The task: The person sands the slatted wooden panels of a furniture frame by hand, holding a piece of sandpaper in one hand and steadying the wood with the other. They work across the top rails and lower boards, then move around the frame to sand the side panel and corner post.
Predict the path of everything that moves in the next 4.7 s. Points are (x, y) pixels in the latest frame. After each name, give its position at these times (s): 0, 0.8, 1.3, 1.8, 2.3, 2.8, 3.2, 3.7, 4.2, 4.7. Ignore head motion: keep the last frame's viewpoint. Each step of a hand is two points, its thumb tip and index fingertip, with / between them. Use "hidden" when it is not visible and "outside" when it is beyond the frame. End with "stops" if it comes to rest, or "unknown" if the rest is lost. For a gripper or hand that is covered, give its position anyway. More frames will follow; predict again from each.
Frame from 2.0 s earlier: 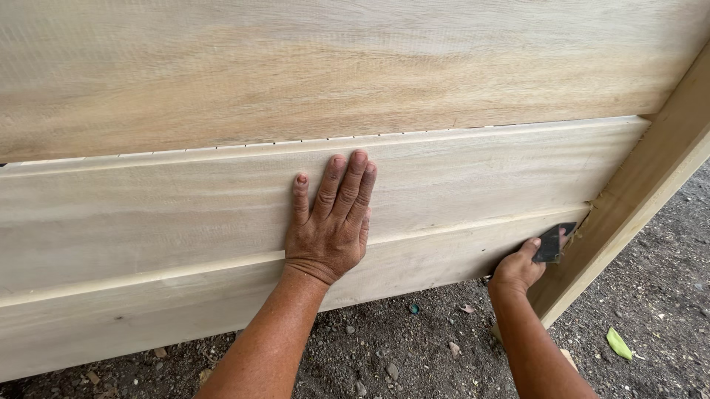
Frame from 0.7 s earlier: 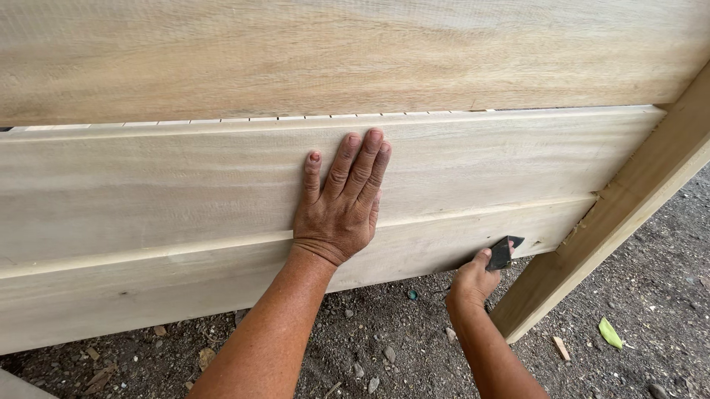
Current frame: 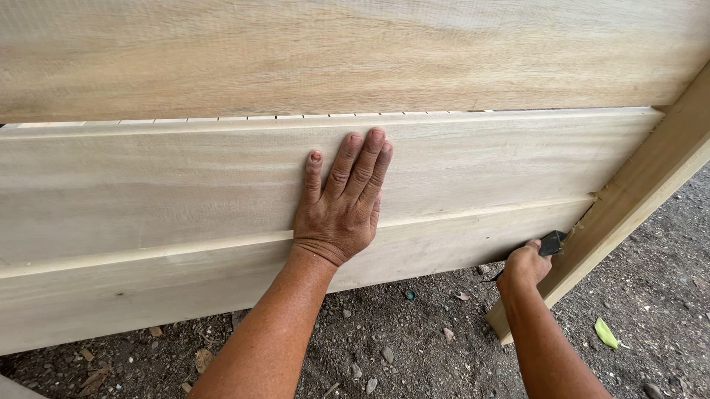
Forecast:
dark gray sandpaper sheet: (549, 244) (543, 244) (538, 250) (488, 237) (490, 220) (490, 224) (463, 222) (499, 237) (478, 248) (474, 248)
right hand: (538, 236)/(534, 241) (533, 236)/(529, 241) (527, 240)/(519, 244) (461, 237)/(484, 211) (457, 223)/(475, 196) (461, 227)/(477, 199) (430, 231)/(442, 201) (547, 239)/(529, 220) (513, 251)/(503, 253) (505, 242)/(494, 243)

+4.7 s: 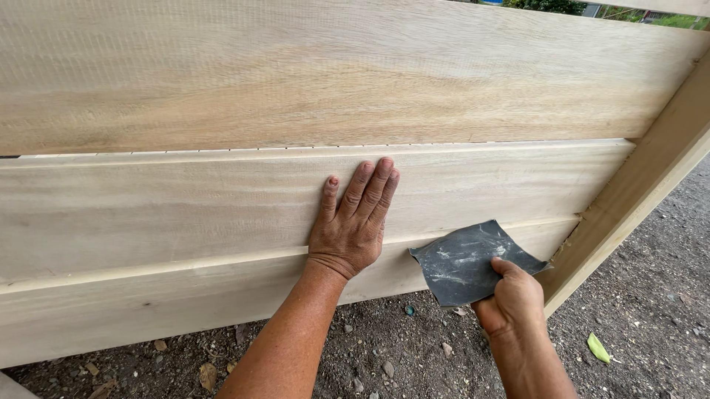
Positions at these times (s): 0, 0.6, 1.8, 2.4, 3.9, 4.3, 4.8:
dark gray sandpaper sheet: (472, 264) (451, 280) (465, 239) (503, 233) (436, 255) (463, 243) (465, 242)
right hand: (499, 259)/(490, 260) (481, 273)/(471, 276) (497, 222)/(488, 235) (530, 217)/(521, 232) (465, 241)/(455, 246) (494, 229)/(488, 238) (498, 224)/(495, 230)

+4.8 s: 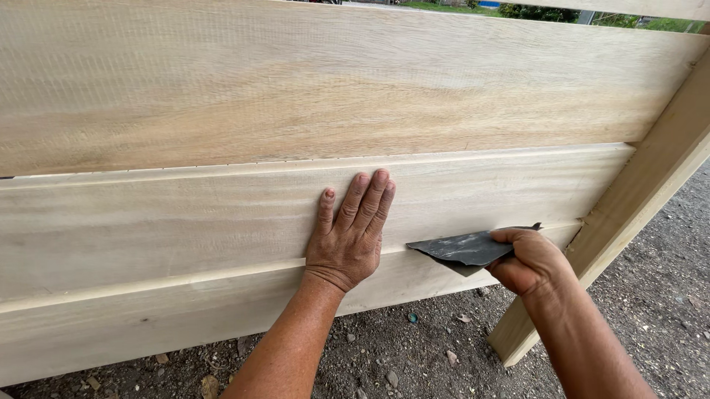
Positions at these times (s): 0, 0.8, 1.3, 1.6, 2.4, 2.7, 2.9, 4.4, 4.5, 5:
dark gray sandpaper sheet: (466, 249) (517, 242) (524, 235) (553, 232) (461, 244) (453, 248) (443, 251) (489, 239) (489, 240) (475, 238)
left hand: (370, 219)/(391, 181) (372, 220)/(392, 182) (370, 219)/(391, 182) (369, 219)/(391, 181) (347, 227)/(380, 189) (292, 214)/(305, 172) (296, 215)/(308, 173) (275, 215)/(306, 177) stops
right hand: (498, 231)/(495, 236) (544, 225)/(539, 229) (553, 222)/(539, 233) (584, 211)/(577, 220) (486, 232)/(481, 237) (481, 236)/(478, 236) (470, 239)/(465, 246) (511, 229)/(503, 235) (512, 232)/(506, 241) (501, 230)/(493, 234)

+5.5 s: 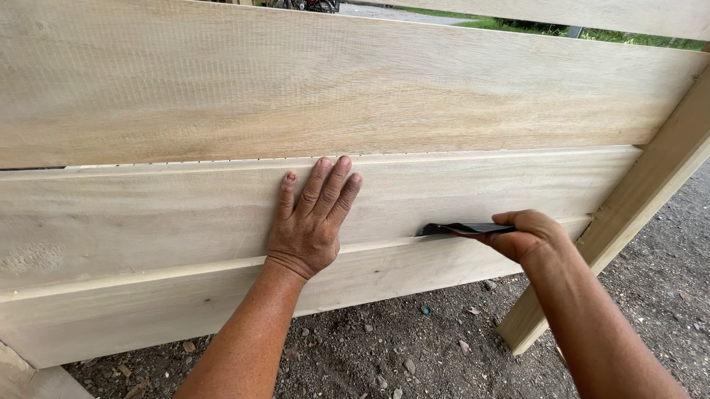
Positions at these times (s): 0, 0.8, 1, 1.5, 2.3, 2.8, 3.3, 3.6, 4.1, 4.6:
dark gray sandpaper sheet: (468, 229) (441, 265) (499, 249) (511, 242) (445, 259) (470, 248) (507, 244) (541, 237) (522, 257) (491, 264)
left hand: (325, 204)/(358, 171) (344, 212)/(357, 171) (343, 212)/(357, 171) (354, 215)/(370, 179) (381, 226)/(400, 190) (380, 226)/(397, 190) (377, 226)/(396, 191) (380, 227)/(395, 191) stops
right hand: (500, 220)/(494, 228) (422, 251)/(456, 232) (481, 233)/(511, 219) (500, 234)/(529, 230) (421, 250)/(446, 229) (449, 239)/(473, 219) (491, 233)/(516, 216) (531, 234)/(555, 228) (515, 249)/(525, 253) (484, 257)/(506, 260)

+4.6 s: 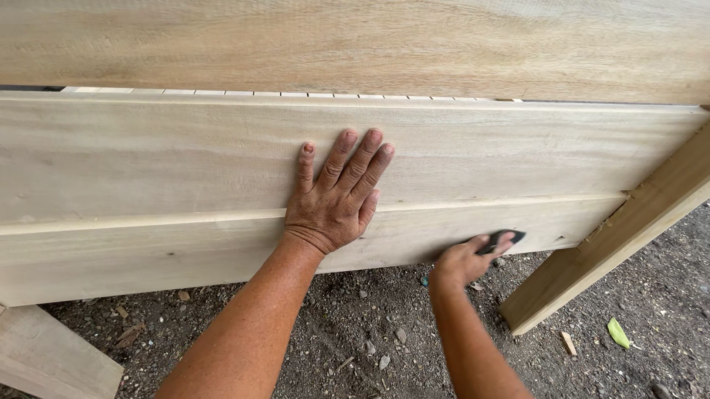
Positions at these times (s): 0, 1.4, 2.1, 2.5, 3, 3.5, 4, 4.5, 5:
dark gray sandpaper sheet: (498, 242) (508, 228) (441, 249) (495, 241) (508, 235) (514, 230) (556, 223) (587, 218) (524, 213)
left hand: (375, 189)/(391, 147) (375, 189)/(396, 147) (374, 188)/(394, 145) (374, 187)/(396, 145) (374, 188)/(395, 146) (373, 188)/(393, 145) (369, 189)/(390, 147) (368, 189)/(387, 148) (362, 181)/(392, 142)
right hand: (490, 234)/(516, 239) (491, 219)/(526, 208) (432, 229)/(472, 228) (481, 235)/(486, 237) (495, 228)/(511, 228) (499, 227)/(520, 229) (538, 213)/(545, 216) (576, 205)/(604, 199) (498, 196)/(534, 173)

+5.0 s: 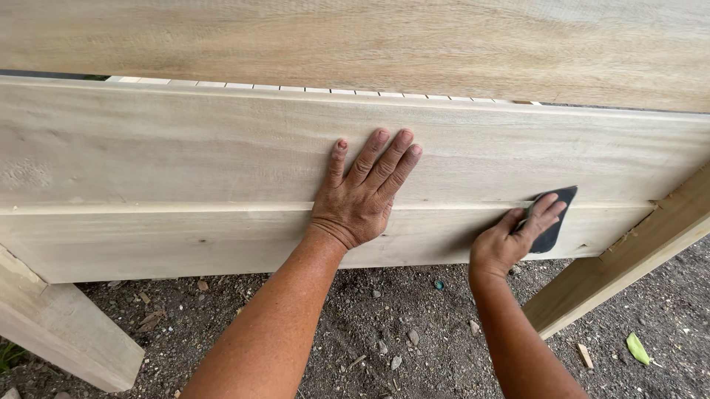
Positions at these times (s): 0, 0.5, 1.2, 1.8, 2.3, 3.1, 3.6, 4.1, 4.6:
dark gray sandpaper sheet: (547, 219) (475, 218) (372, 220) (322, 240) (346, 241) (380, 257) (291, 262) (385, 257) (467, 256)
left hand: (387, 182)/(419, 144) (304, 165)/(318, 123) (297, 174)/(324, 127) (280, 172)/(299, 133) (276, 172)/(300, 135) (270, 172)/(297, 135) (269, 167)/(298, 129) (302, 165)/(293, 110) (312, 161)/(284, 113)
right hand: (520, 202)/(559, 181) (440, 213)/(458, 181) (345, 231)/(332, 196) (308, 268)/(270, 243) (339, 278)/(299, 258) (380, 301)/(341, 282) (298, 299)/(259, 287) (384, 295)/(347, 281) (455, 292)/(415, 279)

